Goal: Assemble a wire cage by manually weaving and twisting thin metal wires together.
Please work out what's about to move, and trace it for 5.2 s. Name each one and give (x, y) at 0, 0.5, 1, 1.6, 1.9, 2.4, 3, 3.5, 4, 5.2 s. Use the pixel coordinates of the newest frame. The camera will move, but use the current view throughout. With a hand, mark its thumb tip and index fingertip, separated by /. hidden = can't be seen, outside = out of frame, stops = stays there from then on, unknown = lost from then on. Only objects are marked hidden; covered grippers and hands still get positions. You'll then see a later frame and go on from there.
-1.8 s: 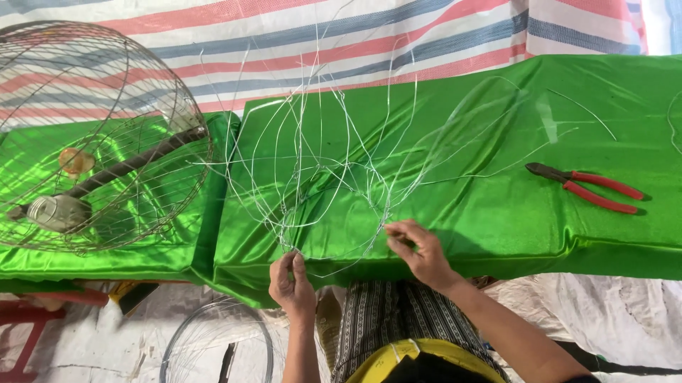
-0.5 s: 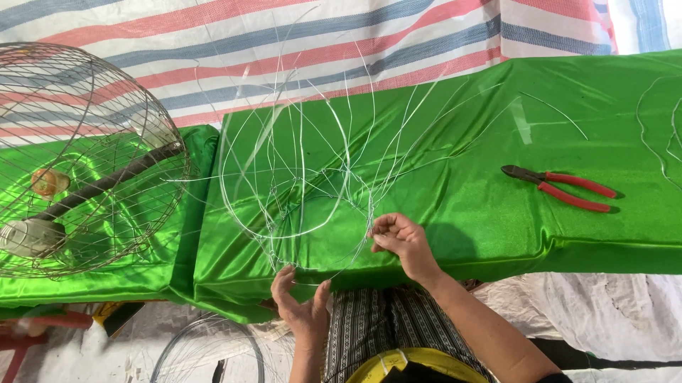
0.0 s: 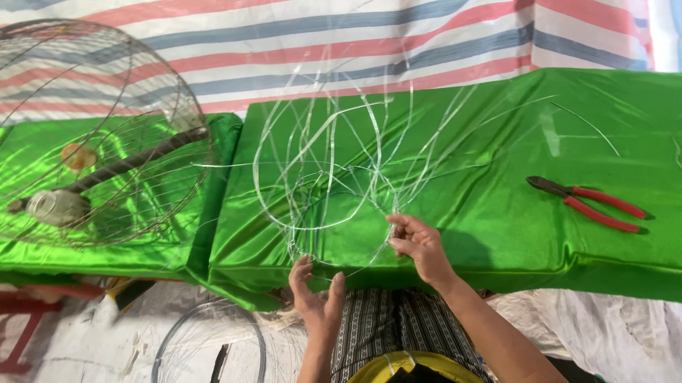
left hand: (336, 276)/(312, 265) (341, 279)/(313, 259) (321, 275)/(312, 265) (315, 267)/(310, 258) (312, 266)/(308, 262) (307, 261)/(304, 257) (338, 280)/(330, 276) (351, 276)/(322, 258) (348, 271)/(322, 249) (357, 255)/(353, 247)
right hand: (393, 240)/(387, 222) (394, 241)/(390, 242) (386, 247)/(398, 243) (388, 249)/(397, 239) (383, 256)/(390, 242) (386, 252)/(391, 232) (383, 251)/(396, 230) (374, 255)/(387, 236) (400, 238)/(396, 221) (367, 263)/(376, 267)

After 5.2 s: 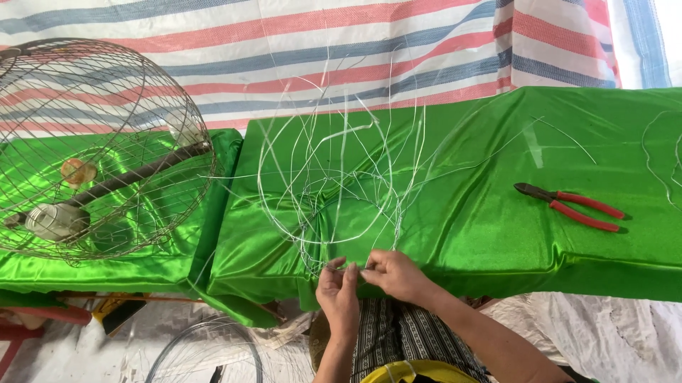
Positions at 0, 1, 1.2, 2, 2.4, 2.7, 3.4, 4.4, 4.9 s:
unfinished silver wire cage frame: (341, 200) (344, 194) (343, 192) (341, 195) (339, 192) (338, 191) (342, 199) (348, 191) (349, 189)
left hand: (353, 267)/(348, 260) (356, 265)/(347, 257) (356, 265)/(347, 257) (352, 263)/(347, 255) (352, 264)/(347, 255) (349, 264)/(346, 255) (352, 269)/(352, 282) (353, 264)/(345, 247) (353, 263)/(344, 245)
right hand: (363, 275)/(372, 279) (432, 119)/(434, 107) (437, 111)/(435, 102) (434, 152)/(435, 126) (393, 191)/(380, 194) (413, 184)/(404, 197) (371, 208)/(369, 232) (400, 181)/(401, 197) (402, 190)/(404, 205)

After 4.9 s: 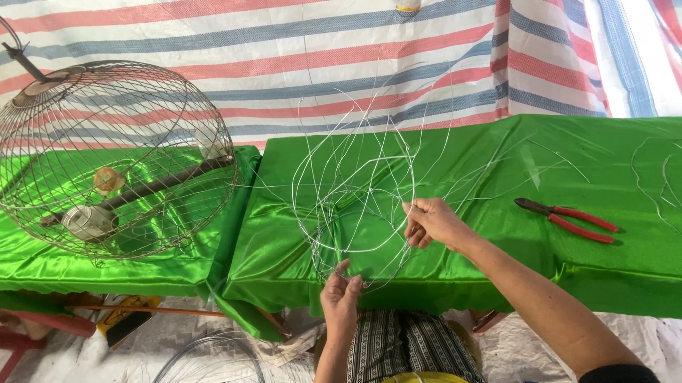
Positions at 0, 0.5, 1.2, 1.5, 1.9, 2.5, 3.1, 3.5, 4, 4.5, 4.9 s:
left hand: (358, 278)/(350, 262) (359, 278)/(352, 262) (362, 281)/(364, 274) (361, 283)/(368, 279) (371, 281)/(365, 287) (363, 263)/(372, 248) (361, 259)/(370, 259) (361, 258)/(365, 262) (361, 259)/(368, 259) (358, 252)/(367, 258) (358, 251)/(366, 254)
right hand: (406, 209)/(408, 224) (371, 221)/(364, 221) (371, 229)/(358, 232) (367, 236)/(353, 232) (367, 235)/(359, 224) (366, 245)/(357, 240) (377, 247)/(372, 244) (383, 253)/(394, 270) (372, 253)/(371, 267) (404, 350)/(383, 332) (404, 331)/(388, 296)

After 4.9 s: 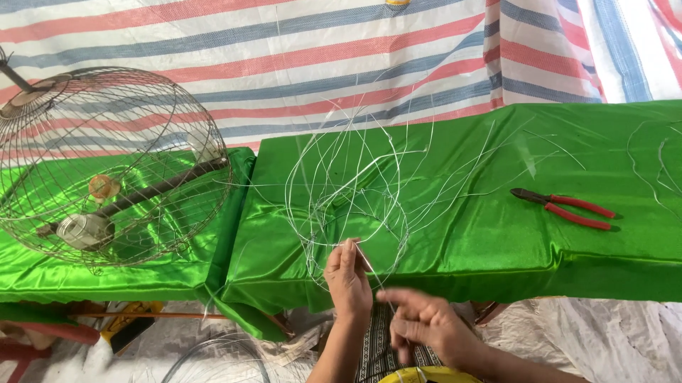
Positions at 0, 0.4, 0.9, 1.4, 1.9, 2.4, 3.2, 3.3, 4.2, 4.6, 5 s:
unfinished silver wire cage frame: (350, 206) (351, 207) (357, 208) (356, 210) (357, 210) (356, 212) (355, 216) (353, 216) (352, 220) (346, 222) (346, 222)
left hand: (348, 247)/(356, 250) (347, 247)/(354, 249) (347, 253)/(347, 256) (352, 256)/(351, 257) (349, 257)/(347, 256) (356, 261)/(353, 261) (359, 262)/(370, 276) (357, 266)/(369, 275) (369, 271)/(370, 287) (361, 264)/(364, 281) (358, 263)/(355, 283)
right hand: (396, 324)/(379, 291) (417, 305)/(382, 285) (420, 220)/(391, 229) (386, 196)/(374, 187) (393, 204)/(387, 199) (366, 180)/(367, 183) (333, 155)/(333, 164) (336, 161)/(333, 168) (345, 146)/(338, 149) (353, 171)/(336, 186) (361, 174)/(345, 169)

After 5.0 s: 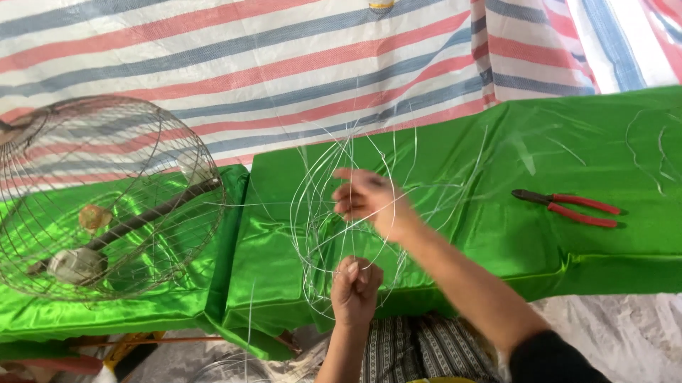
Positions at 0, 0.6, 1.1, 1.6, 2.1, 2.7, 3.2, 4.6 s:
unfinished silver wire cage frame: (345, 226) (345, 226) (344, 224) (339, 227) (340, 221) (338, 222) (345, 228) (330, 220)
left hand: (359, 266)/(357, 286) (354, 277)/(353, 297) (346, 282)/(342, 300) (332, 283)/(331, 300) (340, 284)/(334, 299) (342, 289)/(337, 304) (344, 286)/(340, 300) (324, 292)/(324, 299)
right hand: (358, 176)/(341, 173) (399, 240)/(398, 223) (399, 199)/(390, 192) (404, 204)/(387, 193) (380, 118)/(375, 121) (345, 139)/(346, 147) (389, 151)/(383, 153) (334, 156)/(336, 161)

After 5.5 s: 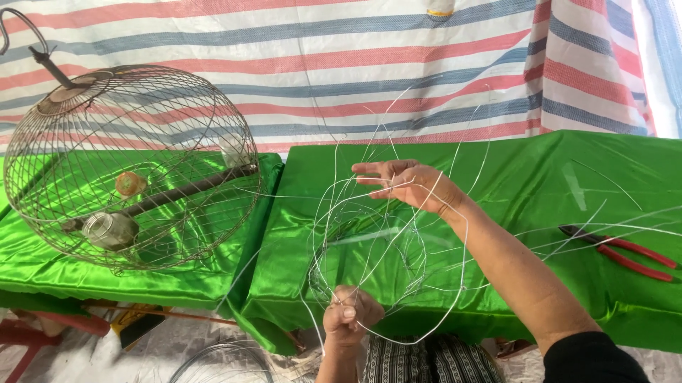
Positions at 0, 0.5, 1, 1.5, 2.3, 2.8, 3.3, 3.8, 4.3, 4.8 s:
unfinished silver wire cage frame: (371, 243) (364, 242) (356, 237) (355, 234) (356, 236) (360, 232) (355, 233) (353, 231) stops
left hand: (356, 314)/(351, 324) (345, 316)/(342, 324) (326, 306)/(328, 319) (318, 294)/(324, 306) (320, 281)/(325, 294) (327, 281)/(332, 291) (325, 281)/(330, 291) (326, 280)/(330, 288) (317, 276)/(321, 285) (318, 269)/(336, 257)
right hand: (391, 184)/(394, 187) (385, 193)/(390, 193) (391, 210)/(401, 214) (392, 177)/(398, 176) (450, 220)/(447, 206) (385, 296)/(368, 279) (384, 276)/(381, 268) (399, 257)/(386, 265) (396, 267)/(375, 261) (362, 285)/(377, 287)

